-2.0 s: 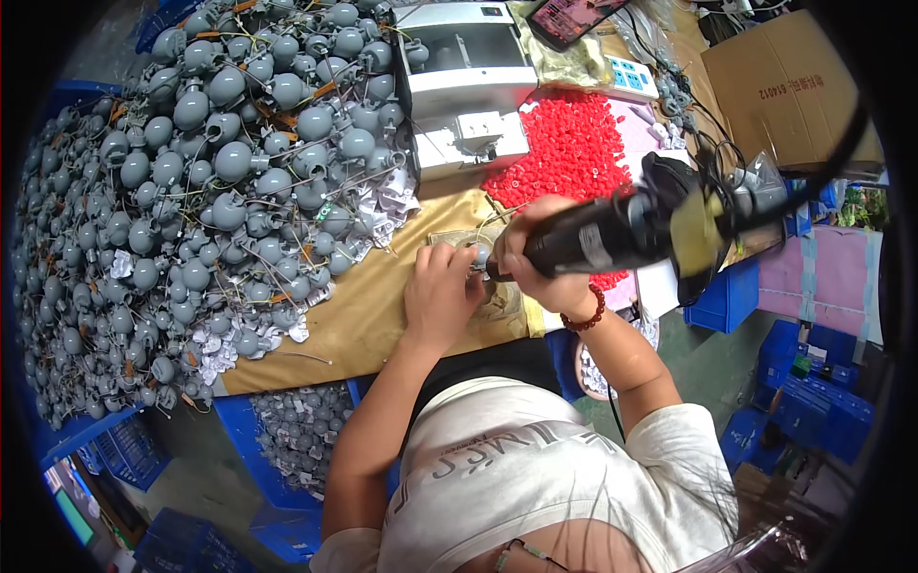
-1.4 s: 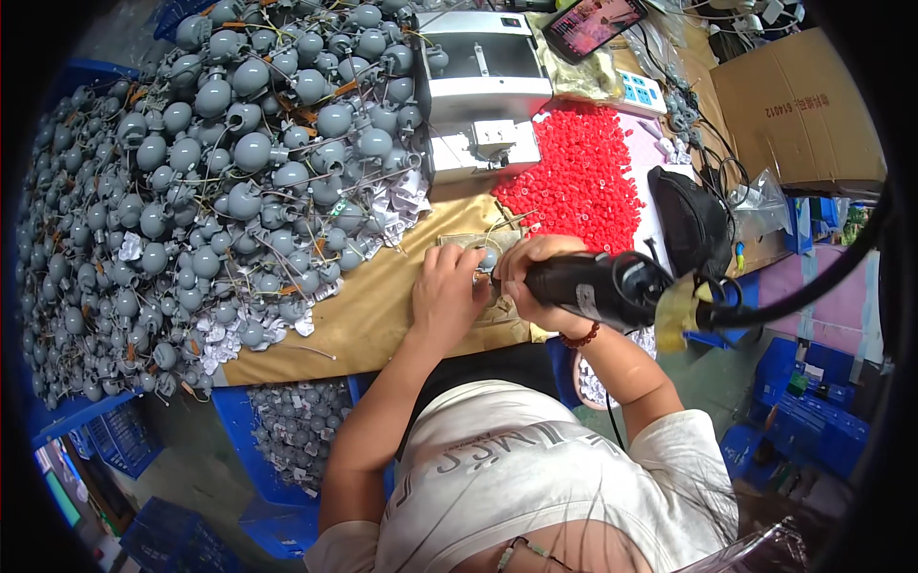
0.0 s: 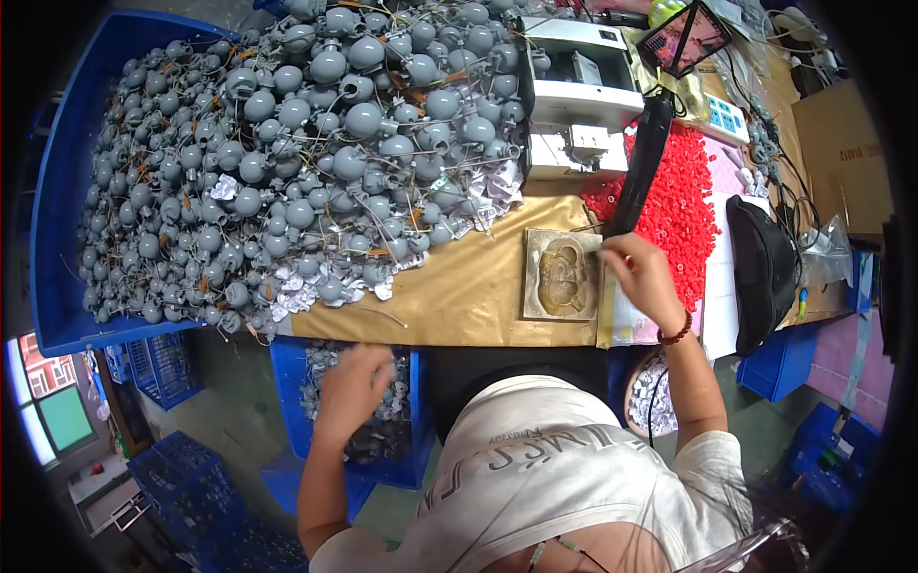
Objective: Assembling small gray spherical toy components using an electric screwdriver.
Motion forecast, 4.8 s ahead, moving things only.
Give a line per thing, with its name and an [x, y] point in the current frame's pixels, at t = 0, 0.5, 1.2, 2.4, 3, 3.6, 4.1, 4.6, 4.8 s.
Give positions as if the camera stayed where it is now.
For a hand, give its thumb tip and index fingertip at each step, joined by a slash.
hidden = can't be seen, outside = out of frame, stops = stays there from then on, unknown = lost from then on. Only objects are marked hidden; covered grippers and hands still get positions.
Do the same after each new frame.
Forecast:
gray spherical toy with wire: hidden hidden hidden [449, 157] [413, 176] [402, 189] [397, 193] [492, 276] [475, 269]
small white plastic piece: hidden [455, 314] [562, 273] hidden hidden hidden hidden [566, 270] [566, 270]
small red plastic piece: hidden hidden [584, 272] hidden hidden hidden hidden [565, 271] [565, 271]
left hand: [389, 373]/[380, 361] [443, 316]/[436, 305] [555, 290]/[560, 268] [458, 171]/[465, 119] [445, 187]/[424, 145] [437, 189]/[411, 159] [435, 189]/[403, 167] [512, 275]/[505, 264] [495, 264]/[488, 255]
right hand: [606, 260]/[606, 251] [655, 245]/[654, 237] [592, 281]/[597, 273] [548, 246]/[547, 232] [451, 220]/[444, 195] [444, 188]/[435, 172] [456, 181]/[452, 163] [545, 241]/[535, 226] [521, 231]/[512, 213]

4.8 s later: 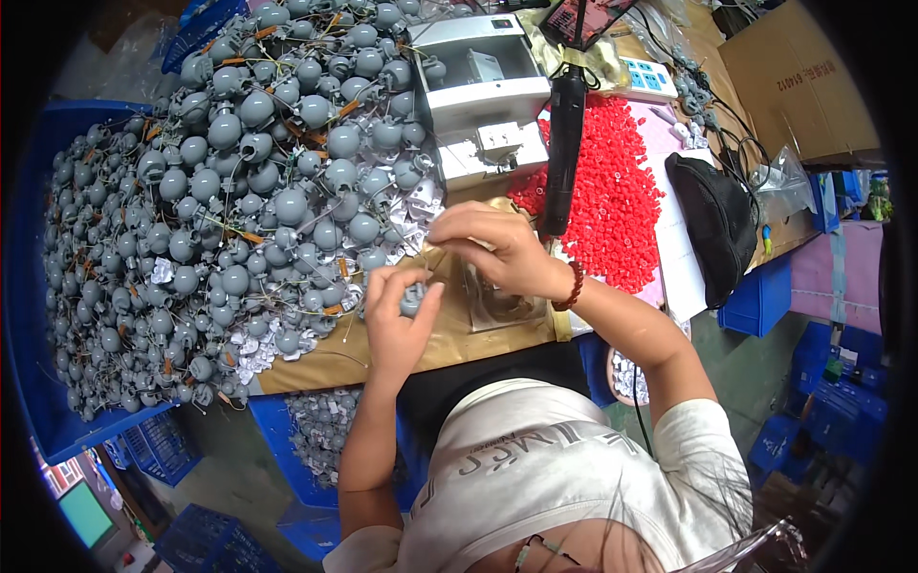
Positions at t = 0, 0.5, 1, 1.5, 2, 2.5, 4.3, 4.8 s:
black electric screwdriver: [565, 149] [565, 149] [565, 149] [565, 149] [565, 149] [565, 149] [535, 55] [590, 199]
gray spherical toy with wire: [412, 298] [463, 327] [473, 312] [469, 307] [515, 277] [506, 265] stops
left hand: [431, 288]/[423, 280] [479, 317]/[476, 306] [495, 325]/[492, 312] [487, 322]/[487, 300] [498, 313]/[503, 279] [495, 311]/[502, 282] [503, 288]/[497, 270] [505, 282]/[496, 272]
right hand: [447, 251]/[434, 235] [505, 277]/[497, 268] [521, 295]/[509, 283] [527, 298]/[505, 279] [547, 276]/[534, 253] [523, 273]/[518, 264] [482, 73]/[495, 39] [510, 239]/[522, 177]

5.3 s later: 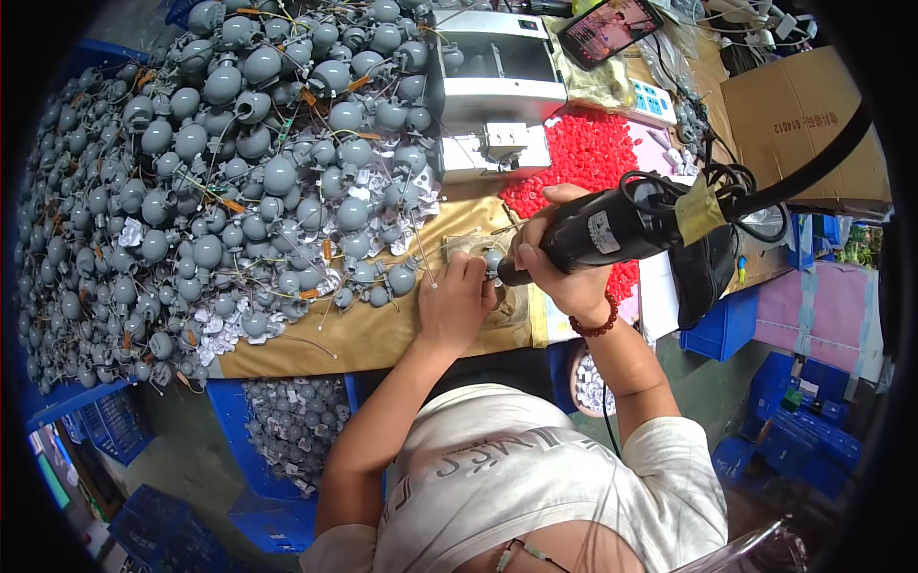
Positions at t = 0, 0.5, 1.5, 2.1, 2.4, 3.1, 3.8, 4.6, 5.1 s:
black electric screwdriver: [600, 232] [600, 305] [569, 161] stops
gray spherical toy with wire: [491, 264] [492, 262] [495, 273] [377, 407] hidden hidden hidden hidden hidden
gray spherical toy with wire: hidden hidden hidden hidden hidden hidden [405, 161] [414, 162] [400, 318]
small white plastic piece: hidden hidden hidden hidden hidden [378, 341] [489, 280] [483, 275] [482, 275]
small red plastic piece: hidden hidden hidden hidden hidden hidden [505, 276] [484, 278] [486, 278]
left hand: [487, 286]/[480, 267] [488, 289]/[481, 274] [485, 292]/[485, 268] [377, 409]/[383, 386] [289, 371]/[280, 352] [357, 346]/[349, 331] [484, 294]/[488, 267] [420, 180]/[404, 133] [470, 388]/[392, 280]
right hand: [519, 246]/[541, 188] [512, 300]/[546, 271] [535, 246]/[534, 228] [469, 331]/[452, 297] [529, 273]/[524, 254] [587, 238]/[586, 233] [514, 284]/[512, 275] [490, 294]/[491, 282] [490, 291]/[490, 279]

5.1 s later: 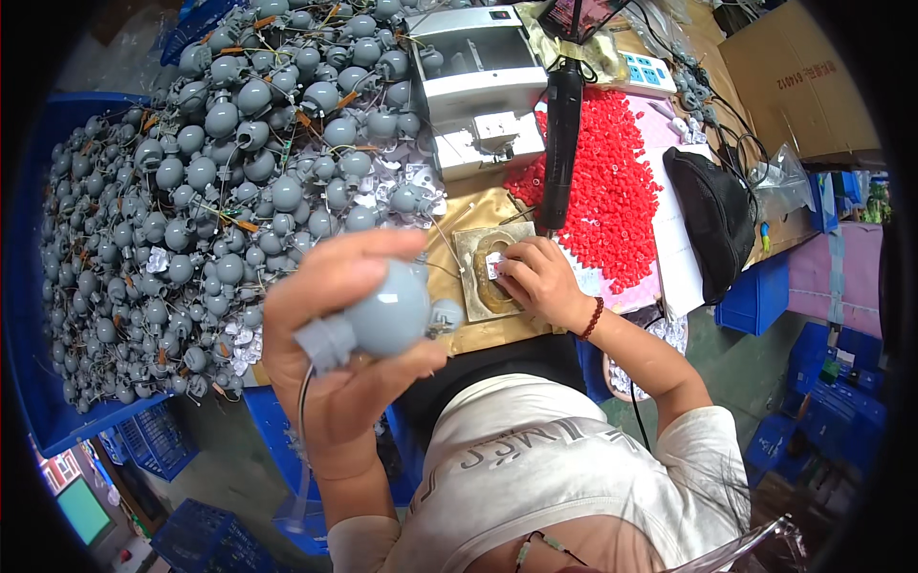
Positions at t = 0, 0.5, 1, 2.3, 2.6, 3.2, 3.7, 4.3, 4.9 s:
black electric screwdriver: [561, 146] [561, 146] [561, 146] [561, 146] [561, 146] [561, 146] [561, 146] [629, 136] [530, 75]
gray spherical toy with wire: [384, 308] [395, 380] [462, 331] [515, 270] [514, 256] [504, 260] stops
left hand: [448, 368]/[362, 274] [367, 459]/[385, 393] [485, 355]/[480, 320] [489, 309]/[498, 267] [488, 301]/[496, 270] [489, 300]/[493, 276] [495, 280]/[494, 253] stops
right hand: [504, 280]/[502, 268] [504, 283]/[501, 271] [522, 324]/[496, 307] [539, 276]/[521, 255] [529, 261]/[517, 248] [508, 275]/[497, 246] [505, 265]/[502, 227] [559, 154]/[620, 114] [480, 121]/[491, 85]

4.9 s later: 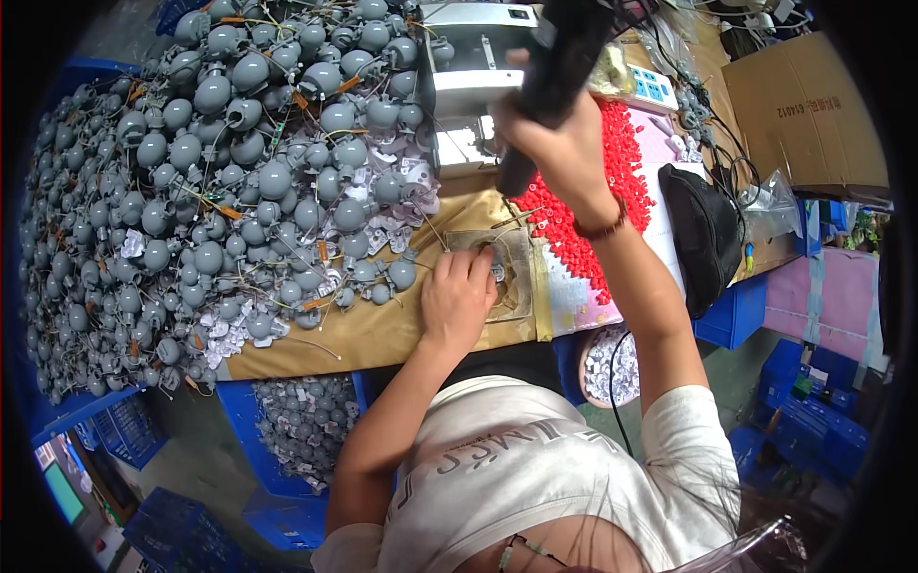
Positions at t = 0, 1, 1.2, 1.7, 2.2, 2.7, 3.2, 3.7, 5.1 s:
black electric screwdriver: [552, 79] [597, 234] [599, 238] [582, 282] [595, 238] [589, 244] [670, 217] [587, 167] [570, 162]
gray spherical toy with wire: [495, 261] [495, 258] [495, 258] [494, 256] [492, 272] [494, 272] [514, 275] [515, 275] [477, 286]
left hand: [486, 281]/[489, 253] [486, 280]/[486, 263] [485, 281]/[486, 259] [491, 285]/[490, 251] [495, 293]/[485, 249] [494, 281]/[496, 258] [490, 287]/[492, 263] [487, 288]/[486, 268] [477, 295]/[469, 275]
right hand: [493, 119]/[508, 84] [514, 251]/[536, 186] [513, 256]/[536, 189] [498, 292]/[517, 261] [512, 259]/[526, 193] [507, 263]/[527, 199] [584, 215]/[636, 149] [560, 185]/[571, 170] [509, 288]/[497, 275]

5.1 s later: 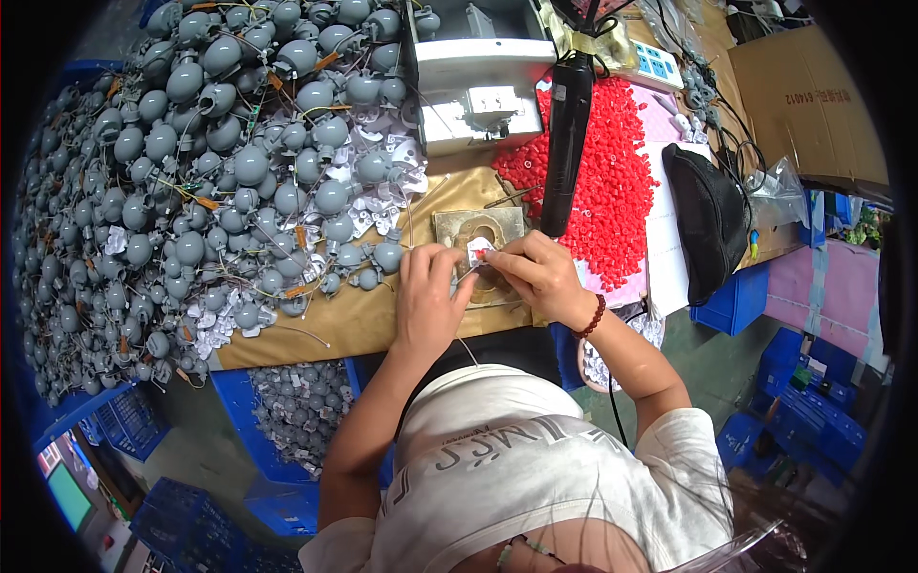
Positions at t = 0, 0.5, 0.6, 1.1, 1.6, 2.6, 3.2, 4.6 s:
black electric screwdriver: [567, 143] [567, 143] [567, 143] [567, 143] [567, 143] [567, 143] [567, 143] [588, 233]
gray spherical toy with wire: [468, 269] [471, 263] [475, 261] [509, 251] [501, 241] [486, 241] stops
left hand: [468, 279]/[459, 259] [470, 277]/[467, 257] [471, 276]/[471, 252] [462, 289]/[477, 258] [467, 286]/[476, 259] [467, 285]/[476, 260] [481, 263]/[485, 233] [481, 266]/[487, 231]
right hand: [502, 271]/[489, 258] [504, 275]/[487, 258] [508, 276]/[489, 259] [524, 263]/[514, 238] [510, 255]/[506, 235] [495, 254]/[480, 222] [502, 239]/[493, 199] [632, 318]/[588, 147]

